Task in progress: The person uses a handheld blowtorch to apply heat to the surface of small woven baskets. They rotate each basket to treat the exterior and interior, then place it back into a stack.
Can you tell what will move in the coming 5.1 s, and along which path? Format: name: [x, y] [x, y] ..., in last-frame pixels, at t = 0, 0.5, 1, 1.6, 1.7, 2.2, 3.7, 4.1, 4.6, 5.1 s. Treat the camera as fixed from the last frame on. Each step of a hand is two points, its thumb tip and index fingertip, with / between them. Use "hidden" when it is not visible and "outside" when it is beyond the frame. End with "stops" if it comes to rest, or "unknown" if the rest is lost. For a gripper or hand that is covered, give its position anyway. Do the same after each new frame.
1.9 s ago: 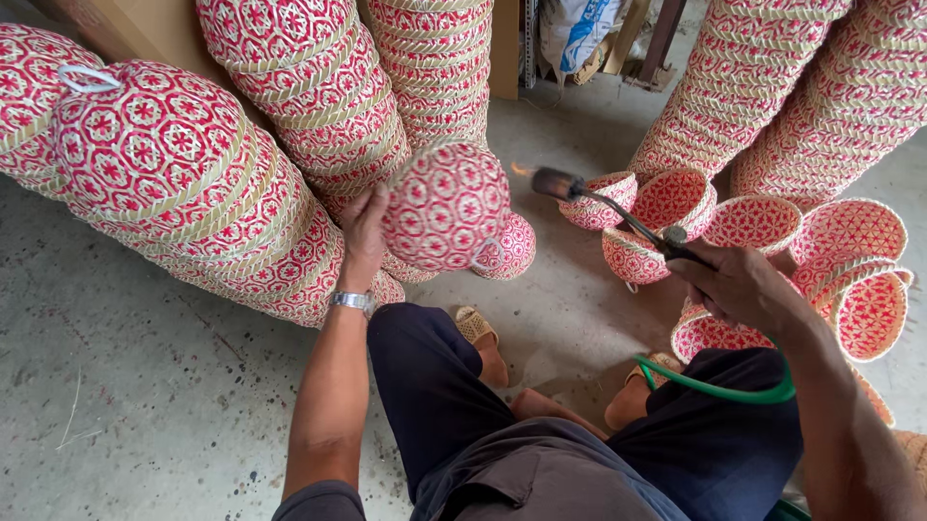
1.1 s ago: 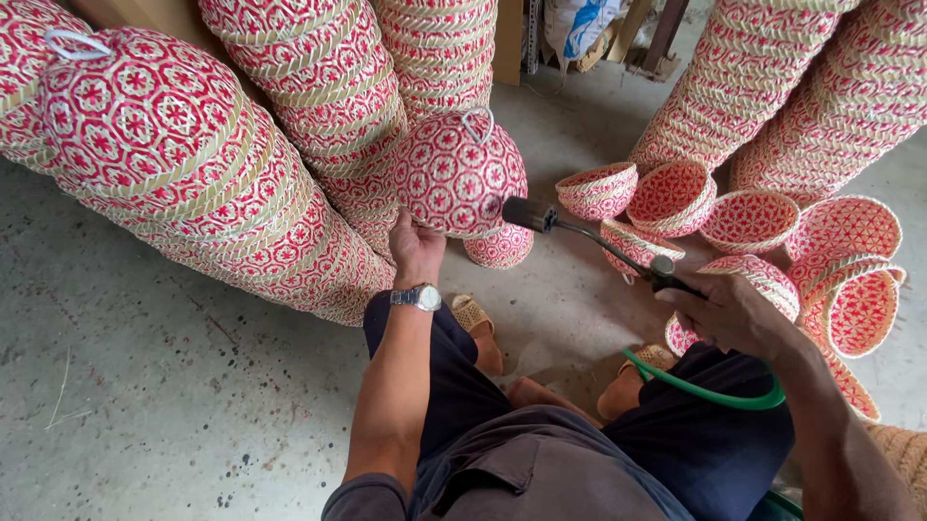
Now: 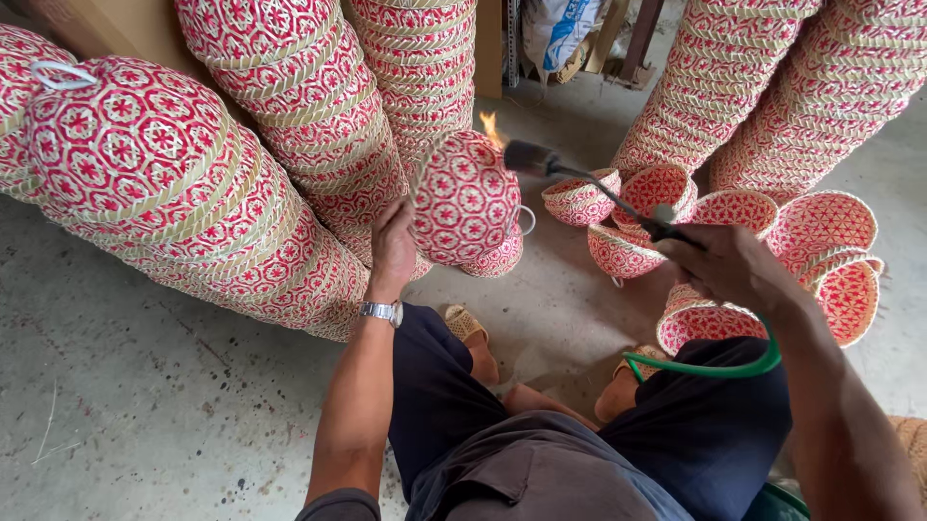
blowtorch with green hose: [626, 208] [640, 228] [636, 229] [630, 179] [633, 176] [624, 187] [571, 276] [591, 236] [601, 262] [587, 219]
red and white woven basket: [463, 198] [460, 196] [437, 179] [521, 222] [532, 235] [543, 282] [426, 185] [466, 193] [471, 196] [498, 216]
left hand: [407, 207]/[420, 203] [418, 206]/[425, 198] [462, 242]/[467, 229] [549, 309]/[556, 285] [571, 316]/[575, 284] [478, 267]/[480, 269] [437, 246]/[415, 233] [453, 253]/[437, 237] [448, 244]/[433, 229] [446, 240]/[451, 232]
right hand: [664, 253]/[668, 273] [679, 268]/[681, 281] [670, 268]/[665, 257] [597, 240]/[620, 253] [603, 237]/[622, 249] [630, 250]/[647, 258] [605, 309]/[612, 292] [620, 285]/[625, 273] [636, 308]/[641, 305] [616, 271]/[625, 267]

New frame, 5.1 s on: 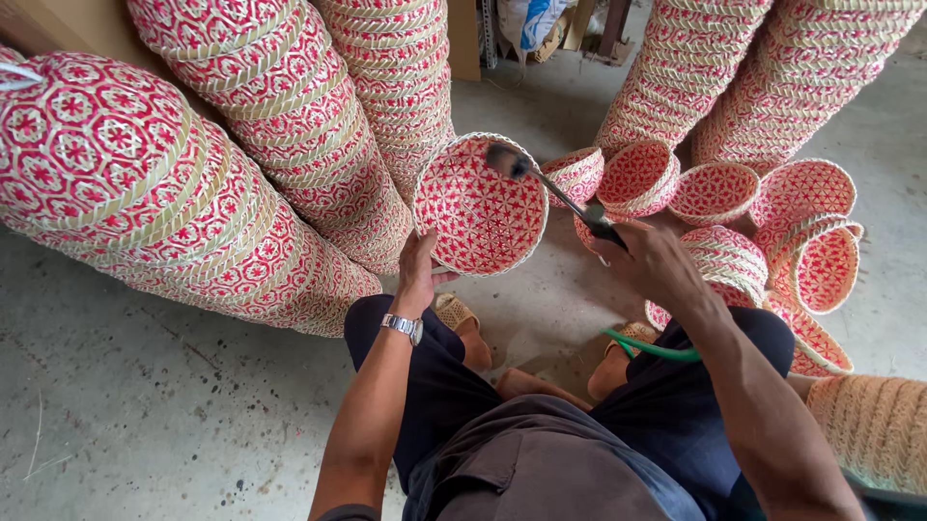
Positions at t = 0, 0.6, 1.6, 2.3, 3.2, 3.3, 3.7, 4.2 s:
blowtorch with green hose: [568, 201] [612, 216] [611, 161] [594, 179] [585, 225] [582, 205] [607, 188] [643, 209]
red and white woven basket: [479, 204] [454, 199] [521, 217] [528, 264] [441, 209] [460, 213] [504, 242] [560, 251]
left hand: [428, 231]/[433, 223] [396, 214]/[402, 203] [509, 278]/[503, 262] [462, 265]/[465, 262] [423, 257]/[410, 248] [435, 261]/[421, 250] [477, 293]/[483, 275] [487, 291]/[487, 280]
right hand: [599, 252]/[607, 247] [644, 253]/[651, 271] [586, 229]/[609, 237] [621, 238]/[628, 242] [622, 261]/[624, 260] [612, 251]/[616, 250] [601, 250]/[615, 255] [616, 265]/[626, 268]

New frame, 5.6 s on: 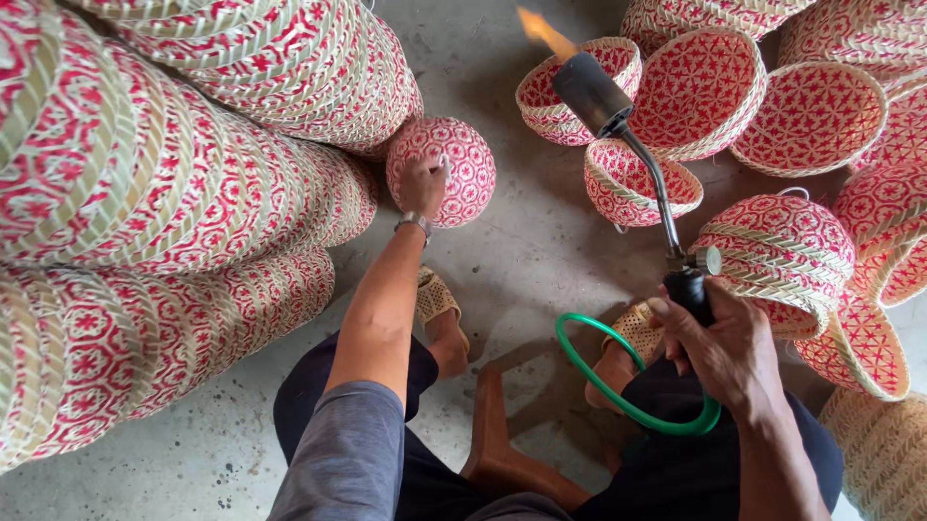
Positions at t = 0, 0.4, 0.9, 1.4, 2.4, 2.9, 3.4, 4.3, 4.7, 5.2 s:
blowtorch with green hose: [666, 220] [663, 207] [667, 213] [715, 206] [655, 245] [713, 306] [625, 434] [610, 471] [671, 498] [648, 510]
red and white woven basket: [442, 171] [439, 171] [449, 180] [457, 188] stops
red and white woven basket: [565, 109] [565, 109] [565, 109] [568, 96] [580, 329] [544, 374] [253, 352] [216, 272] [205, 365] [239, 433]
small red and white woven basket: hidden hidden hidden [571, 72] [554, 354] [596, 498] outside stops
left hand: [444, 167]/[436, 169] [433, 165]/[425, 166] [434, 169]/[424, 170] [566, 142]/[561, 88] [574, 312]/[593, 324] [528, 356]/[530, 340] [67, 322]/[137, 331] [58, 299]/[97, 247] outside/[36, 313] [68, 386]/[132, 383]
right hand: [658, 302]/[662, 303] [655, 297]/[661, 306] [657, 301]/[663, 313] [678, 291]/[674, 302] [592, 333]/[661, 317] [681, 366]/[692, 370] outside outside outside outside

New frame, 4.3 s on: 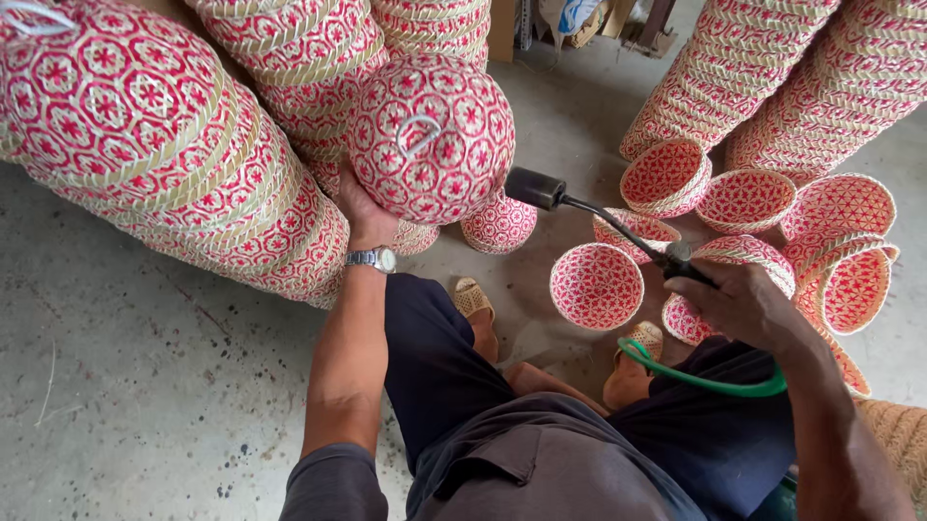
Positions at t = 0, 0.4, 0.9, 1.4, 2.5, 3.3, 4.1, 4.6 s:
blowtorch with green hose: [634, 240] [667, 224] [655, 209] [633, 218] [609, 220] [662, 236] [680, 234] [618, 251]
red and white woven basket: [430, 139] [445, 150] [462, 178] [469, 181] [482, 187] [468, 149] [468, 163] [474, 183]
left hand: [339, 151]/[368, 129] [342, 125]/[365, 126] [393, 137]/[387, 173] [406, 150]/[406, 183] [435, 185]/[444, 177] [386, 174]/[404, 154] [374, 159]/[387, 147] [421, 167]/[427, 153]
right hand: [676, 282]/[682, 288] [700, 264]/[702, 280] [689, 257]/[689, 258] [679, 262]/[674, 246] [656, 263]/[661, 252] [697, 286]/[705, 301] [715, 278]/[726, 301] [671, 288]/[673, 274]

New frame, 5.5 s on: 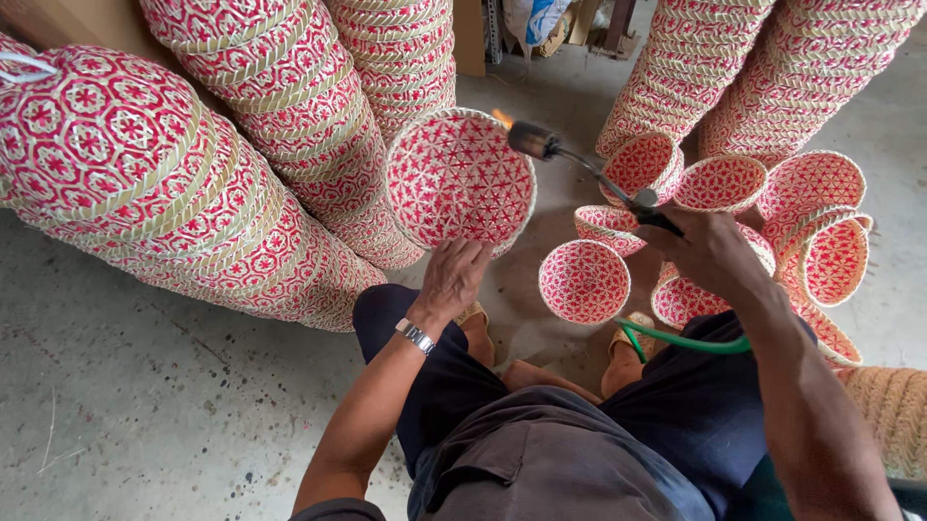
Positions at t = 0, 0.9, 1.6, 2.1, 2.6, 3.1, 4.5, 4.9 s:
blowtorch with green hose: [610, 185] [608, 168] [541, 234] [536, 246] [564, 232] [590, 227] [608, 169] [599, 167]
red and white woven basket: [459, 182] [551, 275] [468, 175] [448, 163] [436, 160] [435, 157] [528, 255] [505, 234]
left hand: [477, 262]/[488, 242] [486, 238]/[477, 217] [438, 234]/[430, 220] [428, 228]/[411, 212] [425, 227]/[409, 213] [419, 220]/[406, 209] [469, 205]/[449, 211] [557, 300]/[557, 281]
right hand: [643, 237]/[644, 222] [615, 235]/[635, 231] [577, 279]/[579, 263] [573, 278]/[579, 264] [601, 271]/[609, 262] [625, 271]/[631, 262] [602, 238]/[624, 242] [596, 232]/[609, 242]

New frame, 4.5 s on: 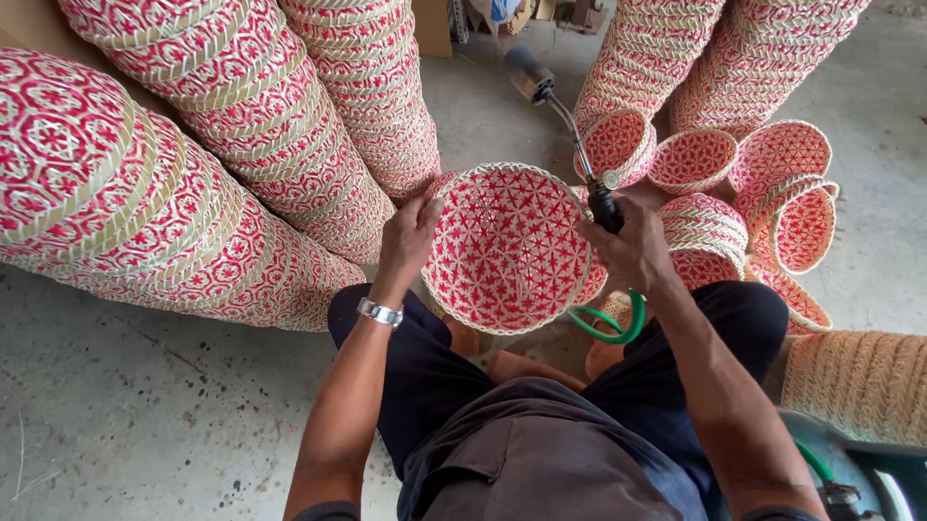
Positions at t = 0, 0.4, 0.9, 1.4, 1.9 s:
blowtorch with green hose: [582, 155] [574, 153] [537, 188] [616, 193] [572, 232]
red and white woven basket: [505, 247] [482, 227] [480, 195] [440, 192] [414, 175]
left hand: [442, 199]/[422, 206] [538, 291]/[537, 271] [486, 276]/[488, 266] [391, 215]/[401, 206] [371, 213]/[376, 197]
right hand: [579, 226]/[601, 229] [573, 220]/[587, 229] [570, 244]/[577, 233] [665, 232]/[669, 253] [625, 262]/[626, 272]

